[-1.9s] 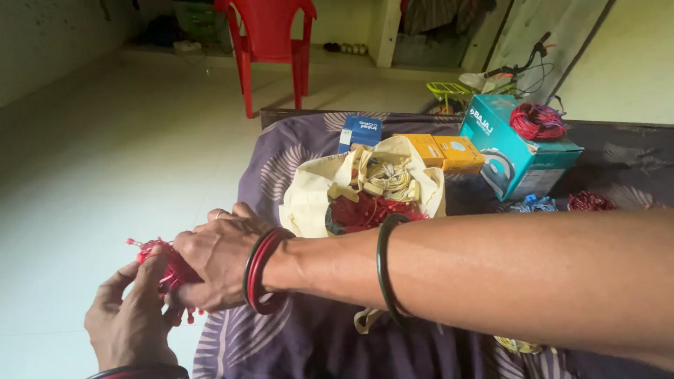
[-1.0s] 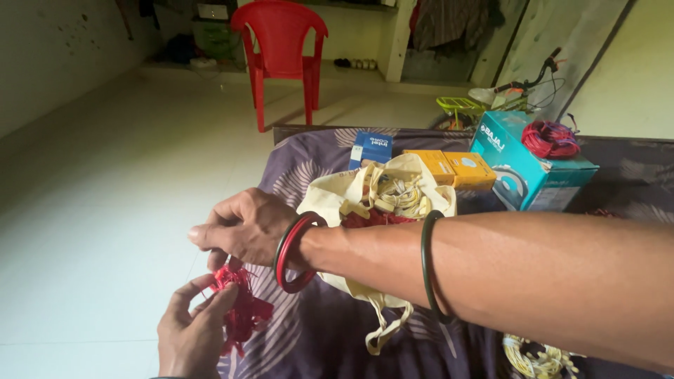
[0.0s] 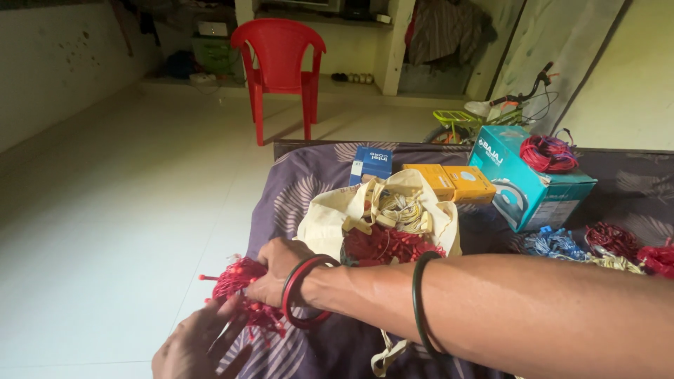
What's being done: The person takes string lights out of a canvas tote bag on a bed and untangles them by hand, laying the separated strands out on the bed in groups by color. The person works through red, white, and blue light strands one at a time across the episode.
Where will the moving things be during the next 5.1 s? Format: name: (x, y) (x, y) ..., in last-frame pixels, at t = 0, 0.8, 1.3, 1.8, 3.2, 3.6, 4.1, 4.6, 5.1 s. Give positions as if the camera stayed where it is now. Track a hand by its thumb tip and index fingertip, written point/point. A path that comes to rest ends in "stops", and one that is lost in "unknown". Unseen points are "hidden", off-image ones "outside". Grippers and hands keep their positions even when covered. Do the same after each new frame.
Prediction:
red string light bundle: (244, 292) (247, 307) (249, 279) (241, 300) (240, 314) (269, 317) (277, 325) (262, 331) (236, 328)
left hand: (207, 311)/(217, 307) (240, 300)/(230, 306) (167, 334)/(171, 330) (225, 309)/(228, 289) (247, 315)/(214, 302) (268, 354)/(227, 277) (266, 343)/(258, 279) (243, 321)/(245, 319) (227, 321)/(239, 321)
right hand: (253, 294)/(267, 280) (250, 313)/(257, 289) (246, 283)/(265, 262) (232, 282)/(254, 285) (206, 302)/(223, 297) (227, 266)/(232, 256) (253, 245)/(269, 232) (270, 278)/(258, 264) (258, 321)/(248, 313)

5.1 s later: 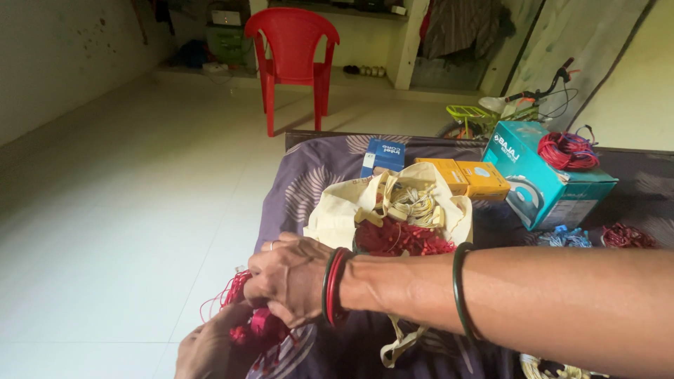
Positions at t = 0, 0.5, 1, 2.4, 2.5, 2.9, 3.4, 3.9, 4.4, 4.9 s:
red string light bundle: (251, 314) (247, 310) (258, 308) (265, 304) (266, 299) (265, 315) (249, 303) (259, 296) (271, 288) (264, 289)
left hand: (241, 306)/(252, 308) (235, 298)/(246, 300) (243, 290)/(255, 296) (261, 314)/(264, 297) (260, 307)/(257, 295) (257, 323)/(221, 301) (214, 301)/(227, 296) (203, 294)/(251, 267) (244, 295)/(243, 272) (253, 312)/(251, 287)
right hand: (273, 307)/(263, 299) (278, 301)/(268, 299) (277, 300)/(274, 293) (285, 306)/(259, 283) (281, 299)/(269, 275) (260, 258)/(262, 259) (259, 260)/(272, 262) (276, 266)/(292, 266) (295, 263)/(284, 256) (295, 272)/(278, 271)

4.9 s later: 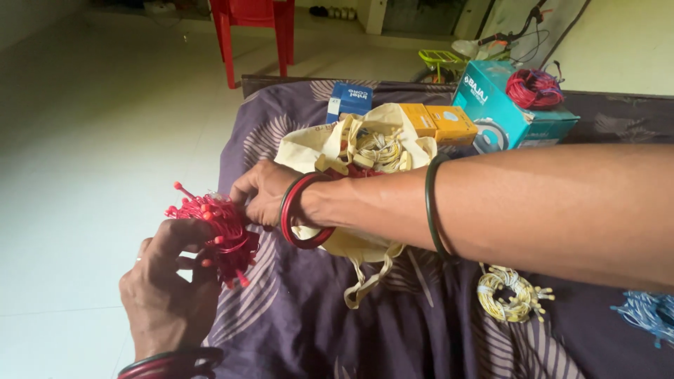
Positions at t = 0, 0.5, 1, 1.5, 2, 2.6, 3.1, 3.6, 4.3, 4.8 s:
red string light bundle: (219, 234) (215, 232) (200, 231) (222, 245) (247, 241) (248, 251) (216, 243) outside hidden hidden
left hand: (207, 256)/(201, 230) (199, 240)/(187, 223) (199, 232)/(160, 222) (195, 230)/(177, 228) (247, 255)/(237, 240) (201, 220)/(211, 244) (208, 245)/(217, 222) outside unknown
right hand: (254, 217)/(236, 216) (242, 220)/(225, 218) (178, 228)/(221, 214) (223, 239)/(239, 225) (279, 238)/(257, 219) (285, 256)/(282, 232) (227, 230)/(222, 215) outside unknown

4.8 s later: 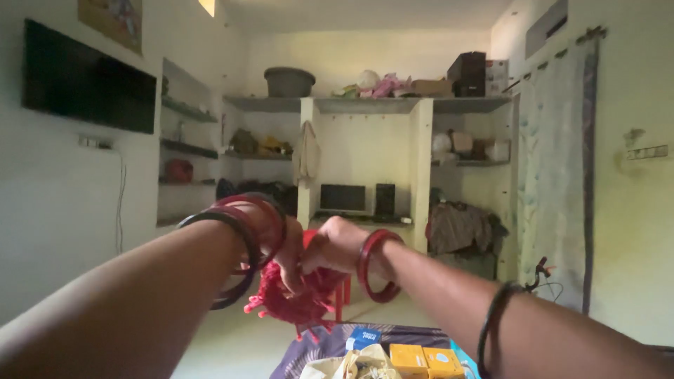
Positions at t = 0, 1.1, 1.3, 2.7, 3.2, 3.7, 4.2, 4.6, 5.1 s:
red string light bundle: (297, 293) (271, 376) outside outside outside hidden hidden hidden hidden
cream canvas tote bag: (350, 367) (350, 367) (350, 367) (350, 367) outside outside outside outside outside
left hand: (274, 281)/(276, 250) (279, 357)/(278, 350) outside/(270, 374) outside outside outside outside outside outside
right hand: (302, 268)/(302, 269) outside/(289, 346) outside/(285, 362) outside outside outside outside outside outside

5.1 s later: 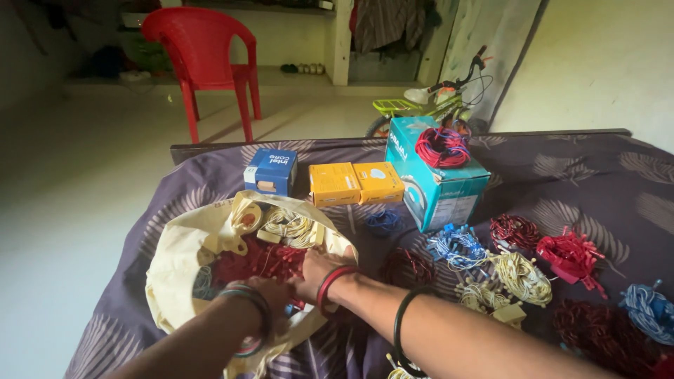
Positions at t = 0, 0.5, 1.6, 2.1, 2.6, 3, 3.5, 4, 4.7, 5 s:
red string light bundle with pink plug: (279, 267) (261, 236) outside outside outside outside outside outside outside outside
left hand: (277, 327)/(282, 299) (261, 244)/(243, 235) outside/(11, 43) outside outside outside outside outside outside outside
right hand: (287, 282)/(316, 271) (257, 243)/(276, 241) outside/(63, 46) (35, 34)/(68, 17) outside outside/(8, 38) (31, 63)/(42, 52) (44, 16)/(58, 20) outside outside

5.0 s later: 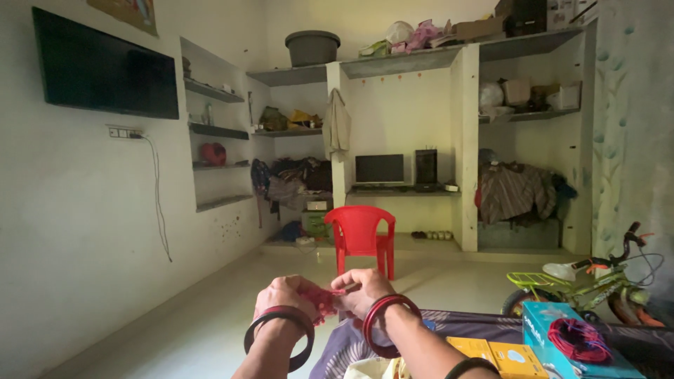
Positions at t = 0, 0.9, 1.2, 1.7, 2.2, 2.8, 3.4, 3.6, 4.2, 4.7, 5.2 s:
red string light bundle with pink plug: (319, 304) (317, 284) (317, 291) (322, 316) (313, 334) (326, 349) (307, 308) (303, 304) (314, 313) (315, 316) (324, 333)
left hand: (321, 308)/(316, 295) (318, 276)/(301, 275) (322, 278)/(323, 285) (320, 303)/(320, 303) (311, 331)/(297, 327) (300, 349)/(329, 333) (304, 292)/(298, 304) (302, 281)/(298, 298) (317, 314)/(305, 315) (313, 323)/(305, 326) (307, 333)/(301, 320)
right hand: (333, 302)/(336, 291) (340, 285)/(332, 281) (326, 281)/(330, 284) (331, 291)/(336, 298) (343, 293)/(340, 298) (358, 291)/(356, 287) (339, 286)/(343, 290) (316, 300)/(327, 308) (344, 286)/(343, 294) (340, 298)/(342, 306) (334, 300)/(344, 304)

